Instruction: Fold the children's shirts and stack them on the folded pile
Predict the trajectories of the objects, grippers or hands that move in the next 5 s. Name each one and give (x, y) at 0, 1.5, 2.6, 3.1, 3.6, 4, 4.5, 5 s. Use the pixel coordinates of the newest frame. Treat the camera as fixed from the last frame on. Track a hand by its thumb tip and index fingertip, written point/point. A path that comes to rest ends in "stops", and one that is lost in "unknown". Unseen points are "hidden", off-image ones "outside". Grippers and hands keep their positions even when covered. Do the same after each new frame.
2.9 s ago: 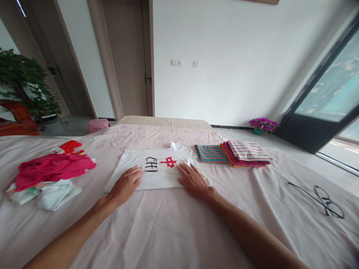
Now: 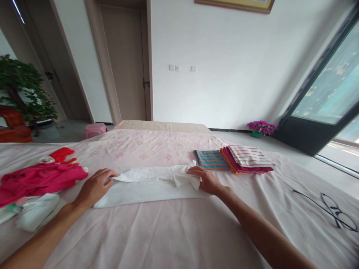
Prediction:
left hand: (112, 178)/(116, 176) (125, 180)/(126, 173) (112, 169)/(114, 166) (134, 182)/(137, 175) (140, 183)/(146, 176) (182, 190)/(188, 186) (172, 161)/(172, 163) (172, 158)/(171, 160)
right hand: (195, 180)/(188, 174) (196, 163)/(194, 157) (195, 165)/(193, 157) (191, 187)/(185, 180) (197, 170)/(194, 172) (202, 163)/(196, 157) (200, 164)/(194, 159) (196, 163)/(194, 161)

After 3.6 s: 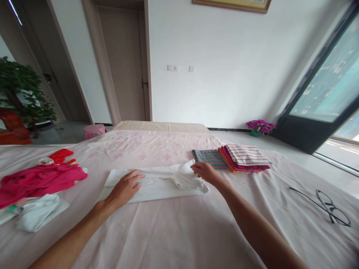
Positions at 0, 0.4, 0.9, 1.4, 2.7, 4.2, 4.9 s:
left hand: (139, 182)/(145, 175) (180, 189)/(186, 185) (170, 161)/(170, 163) (170, 158)/(169, 159) (182, 174)/(182, 176) (179, 187)/(182, 176) (128, 175)/(128, 177)
right hand: (195, 169)/(192, 170) (200, 162)/(194, 157) (198, 163)/(193, 159) (194, 162)/(192, 160) (193, 166)/(191, 158) (185, 170)/(186, 159) (177, 177)/(175, 165)

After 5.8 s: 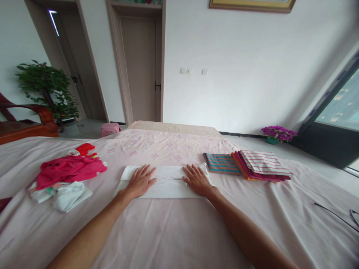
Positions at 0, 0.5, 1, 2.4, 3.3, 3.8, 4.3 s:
white printed children's T-shirt: (167, 182) (165, 182) (163, 183) (185, 182) (185, 183) (156, 183) (159, 183)
left hand: (154, 180)/(155, 170) (131, 175)/(129, 168) (132, 178)/(128, 178) (176, 167)/(176, 166) (167, 176)/(162, 164) (139, 174)/(138, 166) (164, 181)/(162, 170)

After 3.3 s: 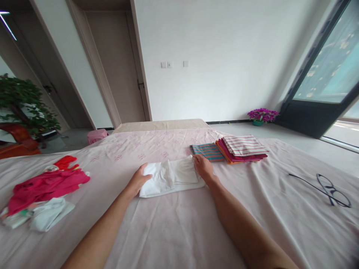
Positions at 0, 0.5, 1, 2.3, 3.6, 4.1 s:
white printed children's T-shirt: (171, 177) (144, 182) (146, 182) (144, 183) (152, 176) (164, 181)
left hand: (152, 174)/(147, 163) (124, 177)/(124, 169) (150, 180)/(148, 169) (122, 179)/(120, 176) (147, 161)/(148, 156) (162, 162)/(163, 160)
right hand: (196, 158)/(193, 157) (195, 160)/(192, 159) (194, 160)/(191, 160) (191, 162)/(187, 160) (150, 185)/(147, 183) (166, 166)/(164, 165)

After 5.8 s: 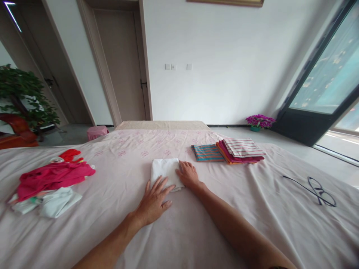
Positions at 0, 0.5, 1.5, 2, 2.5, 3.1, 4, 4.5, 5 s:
white printed children's T-shirt: (167, 173) (167, 173) (166, 174) (175, 166) (209, 151) stops
left hand: (169, 202)/(175, 187) (167, 200)/(173, 190) (165, 198)/(171, 190) (156, 187)/(163, 182) (157, 189)/(164, 185) (158, 189)/(166, 186) (155, 190)/(164, 185) (93, 171)/(94, 166) (66, 168)/(65, 174)
right hand: (178, 170)/(179, 162) (179, 169)/(179, 159) (169, 172)/(170, 170) (179, 164)/(180, 160) (209, 150)/(213, 148) (201, 162)/(203, 159) (190, 162)/(188, 155) (178, 173)/(176, 166) (179, 172)/(175, 166)

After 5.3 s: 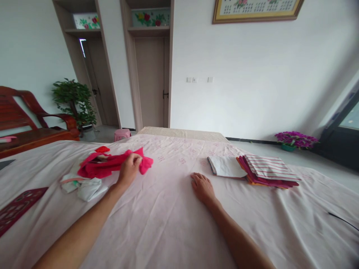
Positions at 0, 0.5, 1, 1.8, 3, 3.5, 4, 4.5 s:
hot pink children's T-shirt: (114, 163) (149, 176) (147, 175) (148, 175) (158, 185) (165, 201) (171, 187) (176, 176)
left hand: (140, 159)/(139, 161) (150, 184)/(151, 178) (150, 183)/(151, 179) (159, 185)/(160, 187) (120, 162)/(119, 162) (119, 169)/(117, 168) (114, 158)/(113, 155) (135, 176)/(132, 168)
right hand: (194, 181)/(191, 175) (196, 181)/(193, 177) (197, 182)/(193, 177) (196, 182)/(193, 177) (195, 185)/(191, 186) (180, 178)/(183, 177) (199, 153)/(198, 150) (202, 193)/(199, 186)

